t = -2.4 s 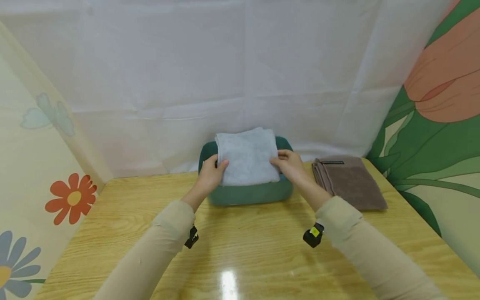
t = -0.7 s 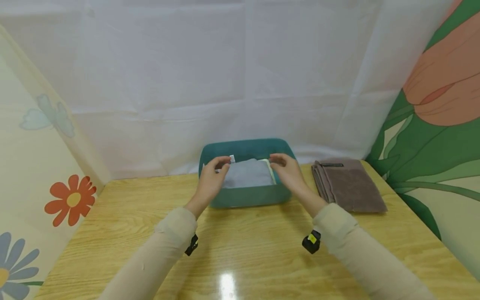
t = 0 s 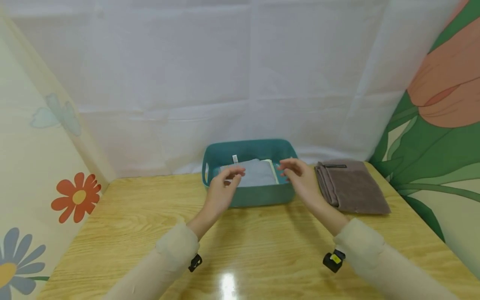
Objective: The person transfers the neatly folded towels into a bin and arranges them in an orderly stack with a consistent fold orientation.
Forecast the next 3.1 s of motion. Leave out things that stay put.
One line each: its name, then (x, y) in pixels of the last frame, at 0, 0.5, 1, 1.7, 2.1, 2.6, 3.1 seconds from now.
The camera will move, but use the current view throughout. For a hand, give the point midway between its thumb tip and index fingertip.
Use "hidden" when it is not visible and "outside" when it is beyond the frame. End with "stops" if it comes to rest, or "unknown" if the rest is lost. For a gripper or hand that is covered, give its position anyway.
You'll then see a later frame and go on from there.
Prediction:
left hand: (247, 173) (252, 194) (263, 210) (285, 219) (296, 223) (305, 226) (318, 223)
right hand: (286, 166) (304, 176) (323, 182) (348, 194) (361, 200) (377, 207) (389, 207)

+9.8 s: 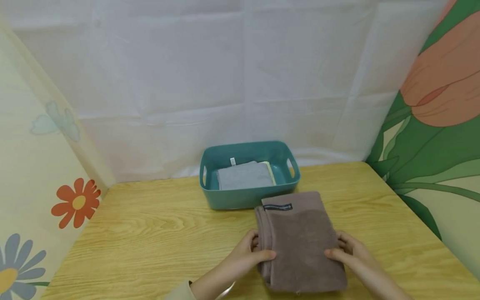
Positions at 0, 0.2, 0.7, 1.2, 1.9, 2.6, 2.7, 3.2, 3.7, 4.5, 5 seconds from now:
brown folded towel: (300, 242) (294, 243) (280, 245) (268, 242) (263, 231) (260, 216) (259, 213) (255, 206) (256, 188) (251, 167) (251, 160)
left hand: (276, 246) (271, 248) (256, 248) (245, 242) (241, 233) (237, 221) (237, 218) (232, 211) (234, 195) (230, 176) (231, 166)
right hand: (329, 241) (323, 242) (308, 244) (296, 244) (292, 234) (289, 216) (288, 213) (285, 208) (289, 193) (281, 170) (279, 162)

